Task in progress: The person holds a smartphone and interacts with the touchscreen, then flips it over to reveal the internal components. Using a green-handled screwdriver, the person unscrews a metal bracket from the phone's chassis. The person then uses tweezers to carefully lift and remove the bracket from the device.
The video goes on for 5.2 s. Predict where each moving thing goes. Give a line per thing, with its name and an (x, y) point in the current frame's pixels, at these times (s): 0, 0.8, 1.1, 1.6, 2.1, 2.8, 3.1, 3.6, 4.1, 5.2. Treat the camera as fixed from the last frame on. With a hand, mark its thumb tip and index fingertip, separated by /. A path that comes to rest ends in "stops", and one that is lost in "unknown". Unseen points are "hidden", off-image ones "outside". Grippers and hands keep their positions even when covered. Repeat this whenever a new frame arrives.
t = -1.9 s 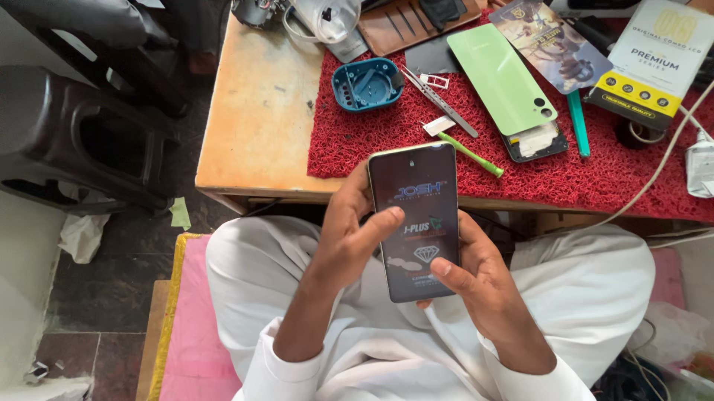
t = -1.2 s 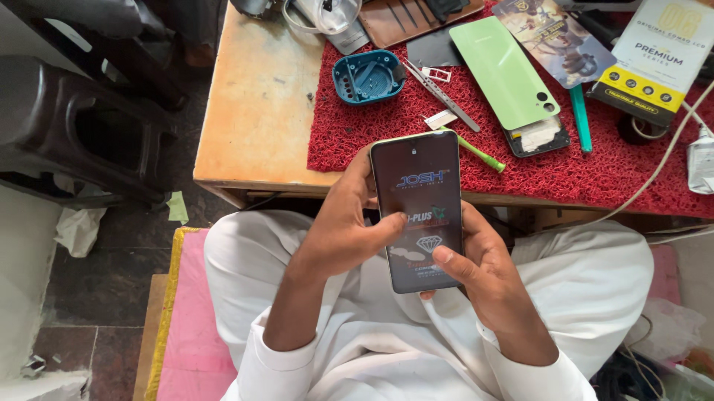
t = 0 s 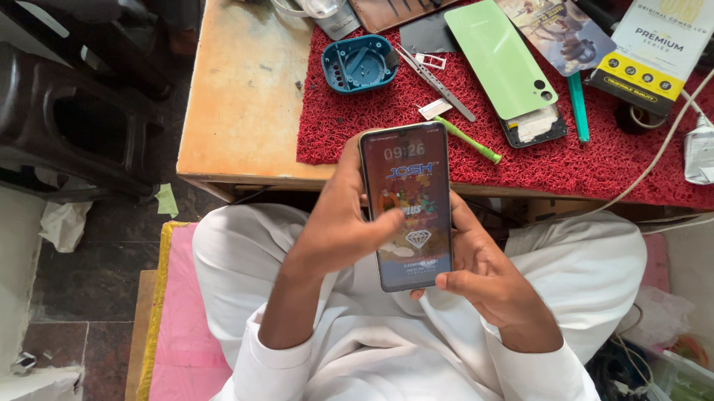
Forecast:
smartphone with back cover removed: (408, 207) (420, 196) (419, 198) (408, 201) (407, 202) (406, 202) (405, 203) (407, 204) (419, 202) (417, 198)
left hand: (399, 211)/(390, 145) (409, 238)/(399, 150) (402, 228)/(404, 157) (385, 136)/(393, 173) (360, 125)/(390, 166) (385, 177)/(386, 127) (384, 173)/(387, 126) (388, 177)/(387, 123) (395, 184)/(391, 121) (390, 162)/(390, 124)
right hand: (437, 275)/(430, 185) (431, 261)/(440, 176) (430, 256)/(437, 180) (445, 275)/(427, 179) (432, 276)/(433, 179) (430, 273)/(430, 183) (431, 275)/(429, 182) (434, 270)/(431, 183) (448, 234)/(435, 188) (413, 247)/(445, 173)

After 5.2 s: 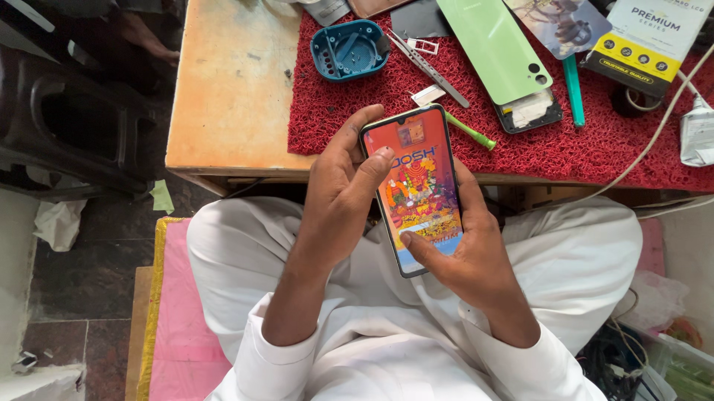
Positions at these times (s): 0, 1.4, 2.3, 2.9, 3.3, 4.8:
smartphone with back cover removed: (413, 189) (408, 191) (417, 187) (401, 189) (408, 187) (398, 188)
left hand: (384, 153)/(384, 113) (383, 147)/(375, 107) (413, 196)/(364, 93) (390, 178)/(371, 101) (390, 178)/(370, 102) (369, 159)/(362, 97)
right hand: (410, 239)/(442, 163) (453, 196)/(417, 179) (448, 227)/(436, 170) (427, 255)/(432, 167) (432, 216)/(426, 170) (433, 234)/(417, 188)

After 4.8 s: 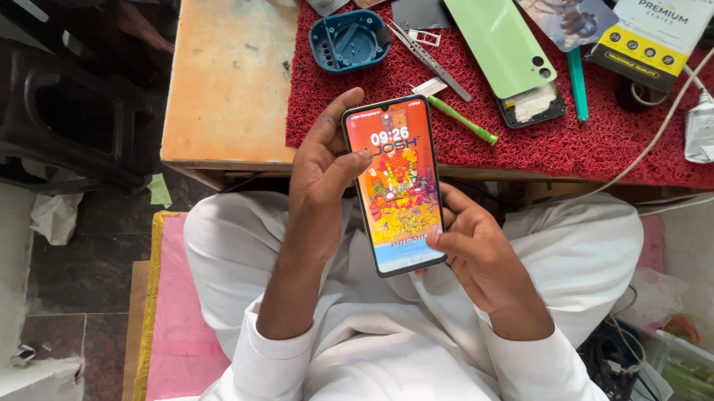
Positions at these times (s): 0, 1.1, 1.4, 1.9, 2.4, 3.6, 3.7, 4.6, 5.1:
smartphone with back cover removed: (395, 186) (362, 180) (361, 186) (373, 173) (335, 197) (382, 169) (383, 169) (326, 150) (349, 103)
small blue plastic tray: (349, 41) (349, 41) (349, 41) (349, 41) (349, 41) (349, 41) (349, 41) (388, 25) outside
left hand: (365, 157)/(358, 94) (378, 186)/(333, 111) (368, 190)/(328, 115) (376, 182)/(316, 117) (269, 180)/(345, 121) (371, 198)/(376, 171) (364, 199)/(376, 176) (321, 164)/(330, 150) (351, 104)/(360, 103)
right hand: (429, 234)/(414, 186) (384, 267)/(387, 202) (398, 253)/(392, 196) (427, 238)/(416, 200) (386, 270)/(399, 214) (443, 208)/(430, 177) (446, 210)/(430, 181) (387, 64)/(392, 42) outside

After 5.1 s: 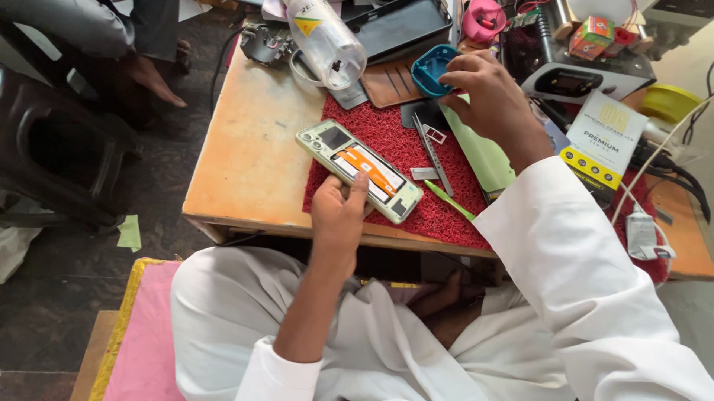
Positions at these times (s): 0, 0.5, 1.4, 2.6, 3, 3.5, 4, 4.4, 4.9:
smartphone with back cover removed: (359, 170) (354, 165) (359, 168) (365, 159) (360, 157) stops
small blue plastic tray: (437, 70) (422, 68) stops
metal tweezers: (432, 154) (423, 133) (431, 134) (428, 129) (419, 120) (452, 155) (442, 170) (437, 175) (445, 173)
green-handled screwdriver: (448, 199) (448, 199) (448, 199) (471, 182) (434, 137) stops
left hand: (362, 172)/(368, 172) (363, 181)/(363, 193) (368, 197)/(350, 213) (400, 211)/(395, 193) (398, 205)/(392, 191) (396, 203)/(393, 187) stops
right hand: (443, 104)/(443, 83) (425, 156)/(430, 144) (446, 148)/(435, 131) (480, 199)/(484, 193) (429, 152)/(436, 140) (470, 181)/(451, 162) (454, 198)/(451, 186) (447, 200)/(447, 192) (450, 199)/(444, 185)

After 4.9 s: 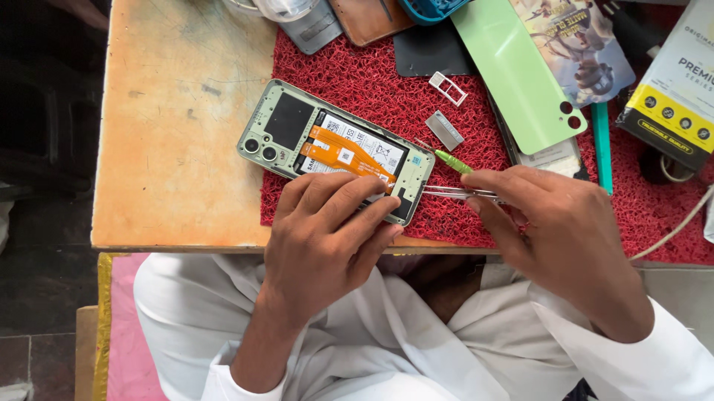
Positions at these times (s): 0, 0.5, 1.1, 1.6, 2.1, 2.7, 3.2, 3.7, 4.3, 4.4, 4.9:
metal tweezers: (474, 194) (455, 161) (446, 164) (465, 180) (448, 191) (442, 191) (438, 194) (431, 201) (443, 204) (435, 203) (433, 207)
right hand: (478, 206)/(470, 183) (477, 162)/(461, 150) (465, 176)/(448, 157) (468, 204)/(463, 175) (470, 207)/(457, 185) (451, 188)/(446, 176) (441, 191)/(447, 185) (428, 194)/(436, 190) (437, 199)/(442, 188) (443, 195)/(449, 186) (438, 199)/(439, 189)

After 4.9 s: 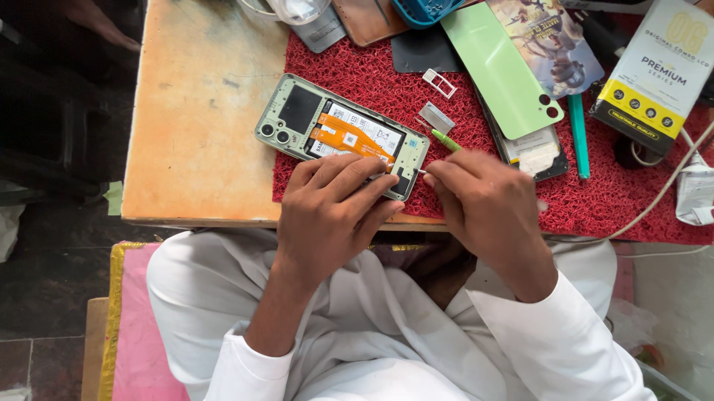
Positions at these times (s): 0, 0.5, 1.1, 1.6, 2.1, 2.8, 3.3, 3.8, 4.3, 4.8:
metal tweezers: (424, 172) (429, 175) (423, 173) (421, 178) (423, 180) (421, 181) (423, 183) (432, 188) (439, 193) (434, 197)
right hand: (429, 176)/(430, 168) (429, 181)/(430, 173) (426, 177)/(430, 167) (423, 179)/(426, 170) (422, 185)/(425, 176) (425, 185)/(429, 175) (423, 188)/(428, 181) (419, 191)/(424, 178) (422, 196)/(429, 177) (422, 198)/(424, 189)

